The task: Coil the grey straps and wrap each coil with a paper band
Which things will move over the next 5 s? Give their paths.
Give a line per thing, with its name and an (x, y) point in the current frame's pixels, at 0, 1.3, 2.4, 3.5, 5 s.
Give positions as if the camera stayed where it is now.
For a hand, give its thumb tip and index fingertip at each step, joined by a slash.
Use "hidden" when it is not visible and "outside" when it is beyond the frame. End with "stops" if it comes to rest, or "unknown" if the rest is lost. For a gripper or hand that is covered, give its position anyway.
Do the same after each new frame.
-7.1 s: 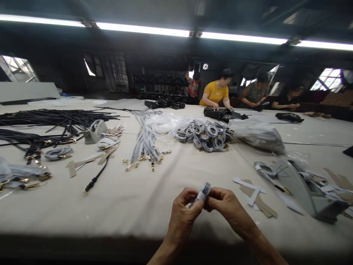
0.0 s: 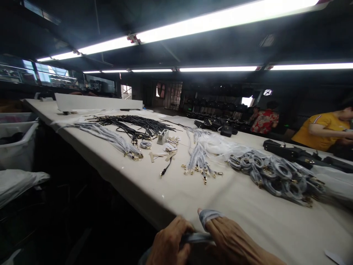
grey strap with gold clasps: (206, 223) (231, 227) (214, 231) (216, 234) outside
left hand: (181, 250)/(193, 237) (216, 223)/(218, 218) (208, 217)/(206, 228) (198, 251)/(202, 242) (243, 263)/(231, 262)
right hand: (214, 246)/(199, 220) (239, 216)/(220, 214) (217, 222)/(215, 250) outside/(219, 258) (246, 236)/outside

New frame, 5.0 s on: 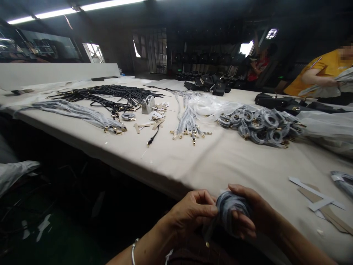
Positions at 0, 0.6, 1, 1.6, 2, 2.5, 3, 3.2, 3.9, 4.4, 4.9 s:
grey strap with gold clasps: (231, 211) (227, 204) (233, 196) (220, 173) (222, 173) (221, 174) (222, 173) (222, 173) (226, 164) (228, 170) (238, 187)
paper band strip: (314, 192) (314, 192) (314, 192) (314, 192) (314, 192) (303, 186) (293, 180) (295, 179) (256, 167) (236, 182) (223, 181)
left hand: (220, 213)/(211, 209) (221, 214)/(221, 205) (224, 192)/(228, 191) (218, 184)/(217, 188) (221, 182)/(221, 182) (214, 179)/(220, 180) (211, 178)/(222, 178) (215, 178)/(223, 180) (224, 163)/(223, 166) (228, 177)/(208, 157) (237, 199)/(234, 187)
right hand: (227, 185)/(242, 225) (225, 177)/(234, 216) (240, 209)/(245, 211) (228, 185)/(223, 184) (228, 184)/(226, 184) (286, 175)/(278, 175) (290, 184)/(293, 181) (294, 183)/(299, 182) (262, 168)/(254, 162) (243, 182)/(240, 186) (237, 191)/(229, 186)

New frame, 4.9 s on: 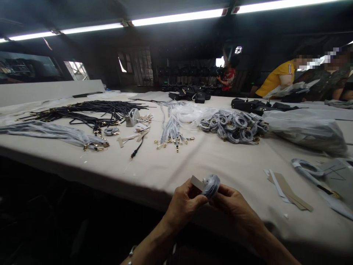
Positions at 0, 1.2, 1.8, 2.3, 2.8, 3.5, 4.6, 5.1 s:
grey strap with gold clasps: (211, 187) (212, 198) (207, 208) (213, 212) (223, 227) (224, 218) (244, 197) (252, 191)
paper band strip: (199, 183) (209, 197) (213, 199) (216, 212) (216, 209) (216, 202) (225, 188) (227, 180)
left hand: (209, 199)/(207, 188) (207, 206)/(211, 206) (213, 214)/(209, 209) (216, 219)/(213, 213) (220, 215)/(214, 209) (216, 208)/(212, 200) (228, 189)/(219, 189) (229, 181)/(223, 183)
right hand: (209, 191)/(204, 187) (212, 202)/(213, 204) (212, 204)/(211, 205) (219, 207)/(217, 211) (219, 205)/(218, 209) (222, 202)/(216, 205) outside outside

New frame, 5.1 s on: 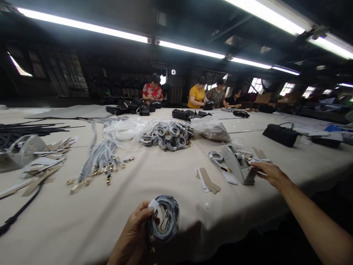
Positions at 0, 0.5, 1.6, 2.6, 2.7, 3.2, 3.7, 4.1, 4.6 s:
grey strap with gold clasps: (164, 217) (176, 211) (172, 206) (183, 190) (193, 174) (193, 142) stops
paper band strip: (154, 206) (156, 205) (158, 216) (167, 186) hidden hidden hidden hidden hidden
grey strap with gold clasps: hidden hidden hidden hidden hidden hidden (106, 151) (95, 174) (104, 248)
left hand: (155, 208)/(153, 211) (158, 207)/(154, 208) (157, 225)/(156, 219) (156, 218)/(157, 199) (138, 217)/(141, 200) (121, 210)/(119, 206) (121, 208)/(120, 208) (94, 218)/(97, 197) (145, 247)/(152, 245)

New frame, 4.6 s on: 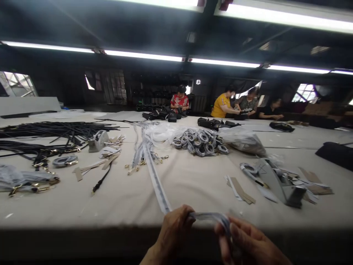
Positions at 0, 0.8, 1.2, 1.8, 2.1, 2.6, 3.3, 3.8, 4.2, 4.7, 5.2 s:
grey strap with gold clasps: (168, 206) outside hidden outside outside outside (91, 221) (108, 244) (113, 252) (111, 216) (131, 181)
left hand: (193, 217)/(196, 220) outside unknown
right hand: (231, 219)/(216, 223) outside unknown

